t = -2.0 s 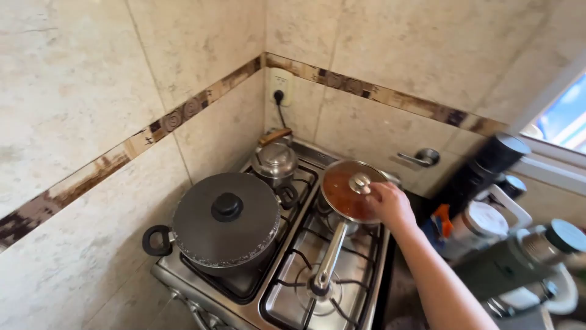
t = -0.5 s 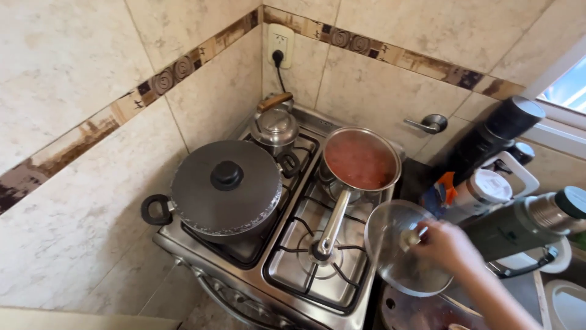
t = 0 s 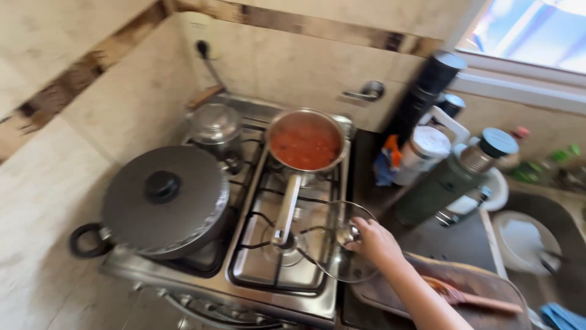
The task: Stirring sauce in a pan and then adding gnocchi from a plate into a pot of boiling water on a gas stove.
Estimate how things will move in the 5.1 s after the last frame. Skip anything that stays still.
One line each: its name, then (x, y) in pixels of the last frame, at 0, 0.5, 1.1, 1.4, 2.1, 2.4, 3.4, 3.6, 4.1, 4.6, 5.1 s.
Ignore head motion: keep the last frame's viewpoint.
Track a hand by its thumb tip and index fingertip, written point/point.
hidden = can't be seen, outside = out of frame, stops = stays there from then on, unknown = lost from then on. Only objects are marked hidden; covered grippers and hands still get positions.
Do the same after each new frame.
glass lid with metal knob: (344, 241) (335, 229) stops
wooden spoon: (469, 297) (442, 291) (358, 152) (321, 122) (307, 139) (328, 148) (300, 137) (304, 131) (331, 144) (306, 154) (306, 131)
right hand: (350, 247)/(356, 224) (468, 287)/(471, 271) (392, 170)/(385, 154) (350, 120)/(344, 125) (336, 132)/(331, 133) (355, 138)/(347, 142) (322, 134)/(319, 135) (323, 129)/(323, 131) (335, 144)/(344, 138) (324, 150)/(319, 152) (323, 133)/(324, 136)

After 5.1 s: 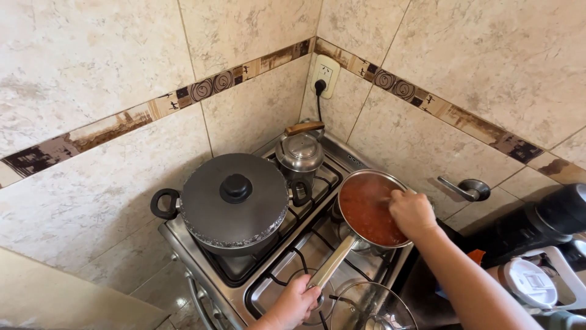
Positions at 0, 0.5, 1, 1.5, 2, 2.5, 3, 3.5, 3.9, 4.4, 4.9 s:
glass lid with metal knob: (374, 313) (374, 313) (374, 313) (374, 313) (374, 313) (374, 313) (374, 313) (374, 313) (374, 313) (374, 313) (378, 329)
wooden spoon: (385, 200) (397, 234) (374, 207) (396, 236) (387, 217) (386, 204) (389, 227) (368, 208) (401, 211) (394, 233) (399, 224)
left hand: (320, 286)/(321, 291) (322, 289)/(320, 298) (320, 287)/(319, 295) (321, 288)/(323, 295) (320, 288)/(320, 293) (320, 288)/(323, 291) (320, 288)/(320, 292) (321, 288)/(324, 291) (320, 288)/(323, 291) (320, 288)/(324, 292) outside
right hand: (401, 208)/(401, 211) (417, 229)/(413, 230) (398, 223)/(396, 224) (419, 236)/(414, 239) (411, 225)/(405, 226) (403, 217)/(398, 215) (409, 231)/(403, 224) (394, 216)/(389, 216) (416, 218)/(415, 220) (413, 249)/(412, 248) (420, 265)/(422, 257)

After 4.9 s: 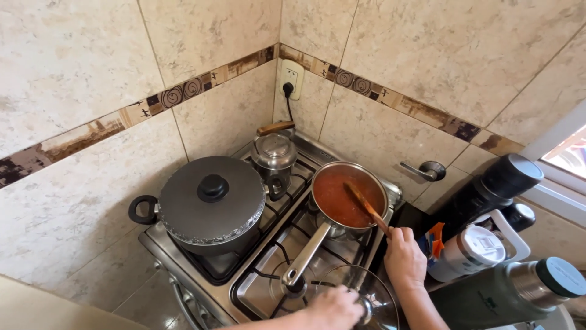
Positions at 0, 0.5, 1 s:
left hand: (357, 318)/(352, 313) (369, 319)/(367, 314) (369, 319)/(366, 317)

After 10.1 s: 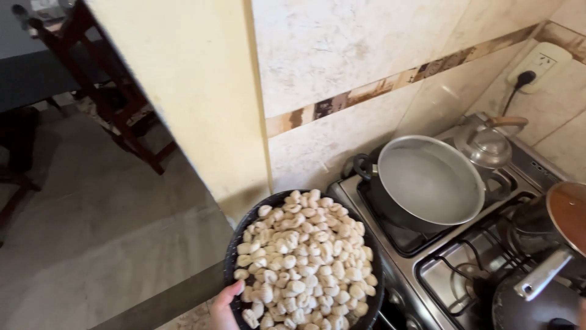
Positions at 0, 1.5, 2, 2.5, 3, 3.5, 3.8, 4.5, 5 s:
round black dish of gnocchi: (305, 266) (349, 244) (365, 222) (356, 214) (359, 221) (370, 221) (375, 222) (359, 224) (348, 220)
handful of gnocchi: hidden (361, 188) (389, 159) hidden hidden hidden hidden hidden hidden
left hand: (243, 279)/(256, 273) (293, 237)/(308, 237) (305, 219)/(314, 219) (304, 208)/(320, 210) (311, 210)/(328, 213) (317, 213)/(327, 211) (322, 214)/(325, 211) (302, 215)/(308, 215) (296, 213)/(312, 213)

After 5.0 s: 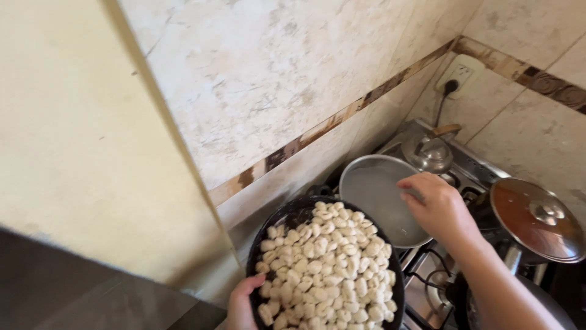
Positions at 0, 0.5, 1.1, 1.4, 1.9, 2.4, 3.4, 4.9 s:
round black dish of gnocchi: (325, 270) (355, 273) (367, 271) (368, 268) (335, 264) (337, 262) (360, 270) (335, 259)
handful of gnocchi: hidden (305, 238) (321, 247) (327, 235) (400, 200) hidden hidden hidden
handful of gnocchi: hidden hidden hidden hidden hidden hidden (346, 261) (404, 205)
left hand: (266, 277)/(284, 268) (293, 256)/(318, 257) (308, 250)/(330, 250) (307, 247)/(327, 246) (274, 255)/(293, 257) (274, 255)/(300, 256) (296, 258)/(315, 261) (273, 255)/(280, 251)
right hand: (402, 197)/(396, 189) (297, 253)/(304, 230) (325, 273)/(317, 242) (333, 254)/(324, 235) (401, 207)/(397, 191) (369, 195)/(361, 185) (361, 291)/(330, 252) (407, 209)/(402, 201)

